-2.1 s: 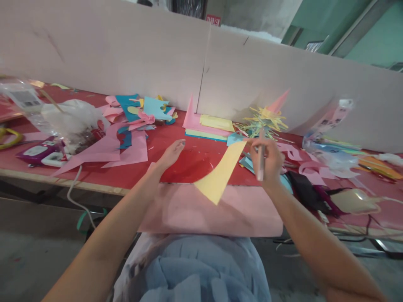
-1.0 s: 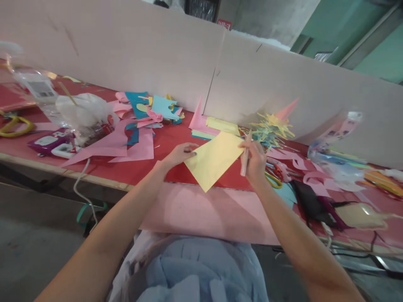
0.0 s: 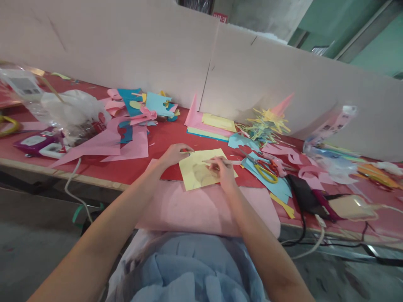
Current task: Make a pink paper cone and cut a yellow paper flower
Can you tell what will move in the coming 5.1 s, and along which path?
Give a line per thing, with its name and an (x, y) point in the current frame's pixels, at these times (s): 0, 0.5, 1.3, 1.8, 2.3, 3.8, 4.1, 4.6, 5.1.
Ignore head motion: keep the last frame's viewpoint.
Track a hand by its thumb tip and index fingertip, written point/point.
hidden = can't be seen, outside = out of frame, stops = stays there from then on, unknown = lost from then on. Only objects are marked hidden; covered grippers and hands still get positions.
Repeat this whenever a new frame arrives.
right hand: (219, 154)/(216, 159) (215, 159)/(219, 169) (222, 158)/(222, 166) (219, 156)/(217, 165) (215, 159)/(215, 168) stops

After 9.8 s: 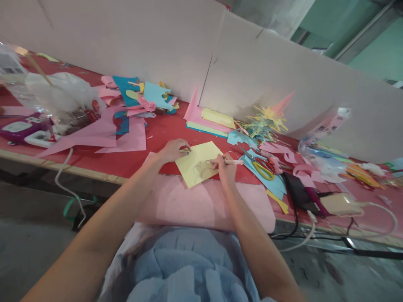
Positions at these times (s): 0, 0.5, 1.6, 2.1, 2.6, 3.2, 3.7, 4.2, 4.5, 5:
pale pink pen: (227, 162) (226, 161) (228, 162) (229, 163) (229, 163) (234, 164) (237, 169) (240, 166) (237, 165) (232, 165)
left hand: (187, 152)/(190, 151) (187, 152)/(190, 151) (187, 152)/(190, 151) (187, 152)/(190, 151) (187, 153)/(190, 151) (187, 152)/(190, 151) (188, 154)/(193, 147) (193, 149)/(196, 137) (192, 151)/(195, 136) (190, 153)/(195, 148)
right hand: (219, 155)/(221, 163) (220, 156)/(221, 164) (222, 157)/(223, 164) (223, 159)/(224, 165) (225, 159)/(226, 166) (230, 156)/(229, 163) (232, 162)/(235, 158) (229, 162)/(235, 155) (226, 162)/(231, 155) (224, 164)/(228, 154)

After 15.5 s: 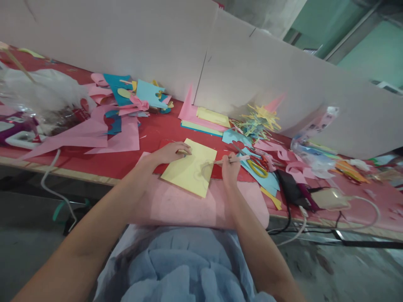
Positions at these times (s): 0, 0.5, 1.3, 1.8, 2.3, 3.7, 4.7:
right hand: (226, 157)/(230, 163) (226, 157)/(231, 163) (239, 150)/(234, 159) (220, 154)/(222, 163) (217, 155)/(219, 163) (219, 154)/(221, 162) (224, 156)/(226, 163)

